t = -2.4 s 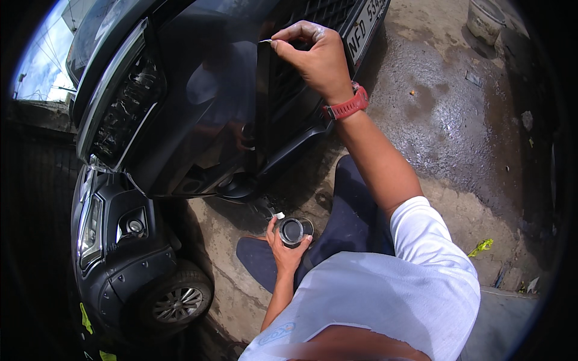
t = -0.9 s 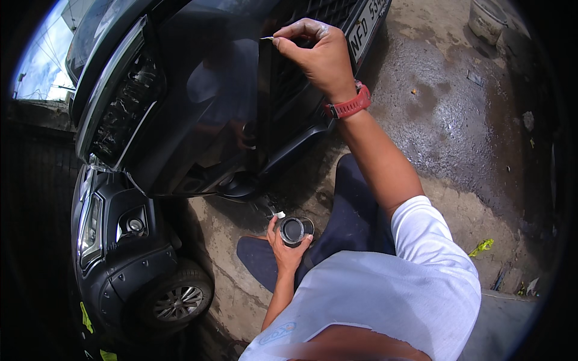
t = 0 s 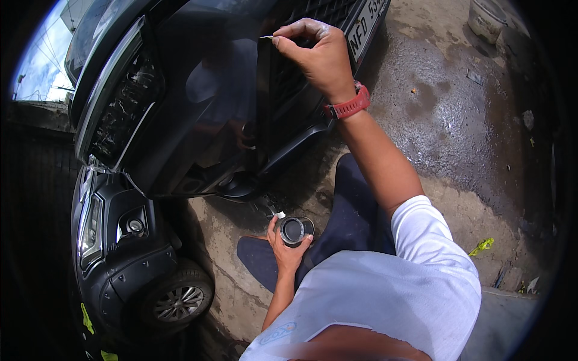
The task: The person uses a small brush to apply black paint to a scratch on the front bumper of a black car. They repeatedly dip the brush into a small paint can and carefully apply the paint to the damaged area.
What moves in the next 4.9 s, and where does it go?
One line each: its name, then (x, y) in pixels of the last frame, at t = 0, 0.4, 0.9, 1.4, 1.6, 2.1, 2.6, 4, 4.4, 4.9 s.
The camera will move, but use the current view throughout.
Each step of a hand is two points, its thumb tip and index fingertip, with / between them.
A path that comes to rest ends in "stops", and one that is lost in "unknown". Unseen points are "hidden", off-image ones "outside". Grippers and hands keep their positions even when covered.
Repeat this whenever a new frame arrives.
small open paint can: (293, 231) (293, 231) (293, 230) (293, 231) (293, 229) (300, 221) (212, 322) hidden hidden hidden
tiny white touch-up brush: (267, 37) (269, 34) (267, 42) (271, 35) (308, 40) (351, 155) (419, 258) (530, 258) hidden hidden
right hand: (276, 41)/(276, 37) (275, 39)/(276, 33) (276, 45)/(277, 41) (278, 40)/(279, 36) (312, 45)/(315, 39) (354, 158)/(356, 158) (410, 255)/(411, 256) (518, 250)/(517, 255) (545, 220)/(543, 226) unknown

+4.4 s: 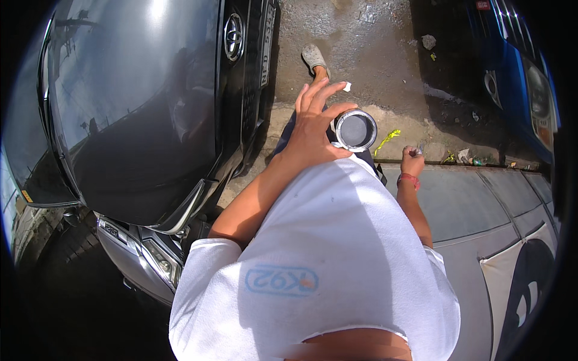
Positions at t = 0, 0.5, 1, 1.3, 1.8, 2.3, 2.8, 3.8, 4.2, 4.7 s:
small open paint can: (354, 131) outside outside hidden hidden hidden hidden outside outside outside
tiny white touch-up brush: (416, 151) (419, 40) hidden hidden hidden hidden hidden outside outside outside
left hand: (350, 151)/(356, 110) (341, 4)/outside outside unknown
right hand: (406, 148)/(407, 149) (421, 44)/(423, 44) unknown

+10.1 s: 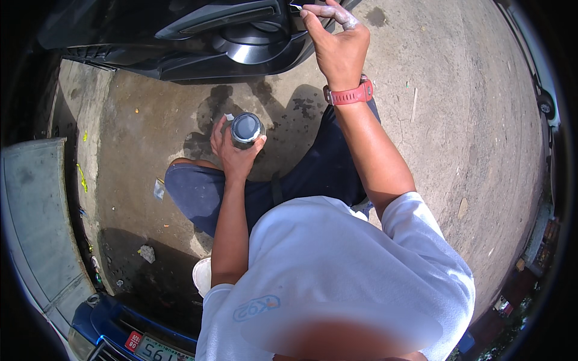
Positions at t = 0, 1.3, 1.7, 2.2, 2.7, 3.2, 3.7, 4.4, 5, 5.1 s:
small open paint can: (246, 129) (261, 133) (260, 133) (252, 132) stops
tiny white touch-up brush: (297, 7) (267, 128) (266, 122) (301, 13) (298, 11) (299, 11) (300, 11) (299, 9) (299, 13) (299, 14)
left hand: (262, 140)/(238, 124) (270, 145)/(250, 121) (268, 144)/(248, 121) (266, 142)/(243, 124) stops
right hand: (306, 10)/(302, 6) (275, 131)/(275, 125) (276, 123)/(275, 117) (311, 21)/(311, 14) (306, 17)/(306, 10) (307, 16)/(305, 10) (306, 18)/(305, 11) (307, 16)/(305, 10) (306, 20)/(307, 14) (307, 21)/(308, 14)

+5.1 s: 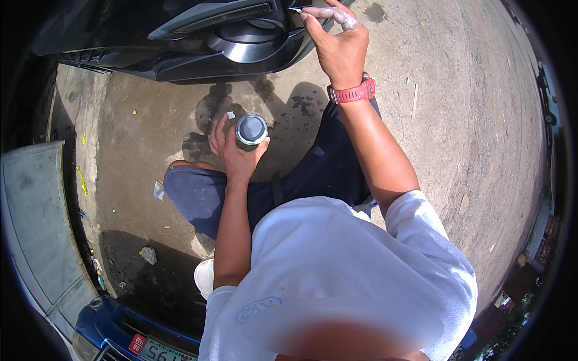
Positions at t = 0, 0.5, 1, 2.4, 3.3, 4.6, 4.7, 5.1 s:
tiny white touch-up brush: (297, 10) (297, 5) (295, 5) (264, 127) (262, 127) (291, 12) stops
right hand: (305, 17)/(306, 10) (305, 13)/(303, 6) (304, 14)/(305, 6) (272, 128)/(272, 123) (270, 128)/(272, 124) (296, 20)/(297, 16) stops

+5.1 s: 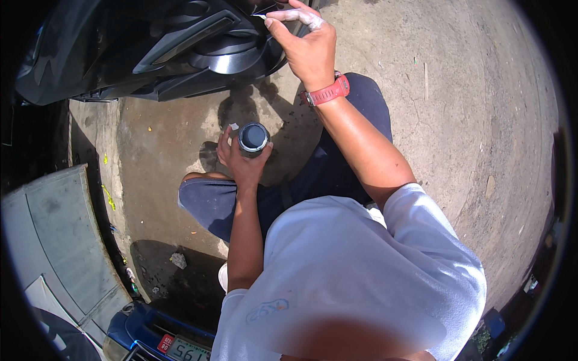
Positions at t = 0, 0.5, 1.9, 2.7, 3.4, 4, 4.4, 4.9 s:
tiny white touch-up brush: (260, 16) (266, 14) (260, 16) (265, 17) (270, 12) (263, 15) (267, 12) (264, 100)
right hand: (268, 23)/(268, 18) (271, 21)/(271, 16) (266, 22)/(268, 17) (272, 23)/(272, 18) (276, 18)/(275, 14) (269, 21)/(271, 16) (275, 18)/(275, 13) (276, 99)/(274, 93)

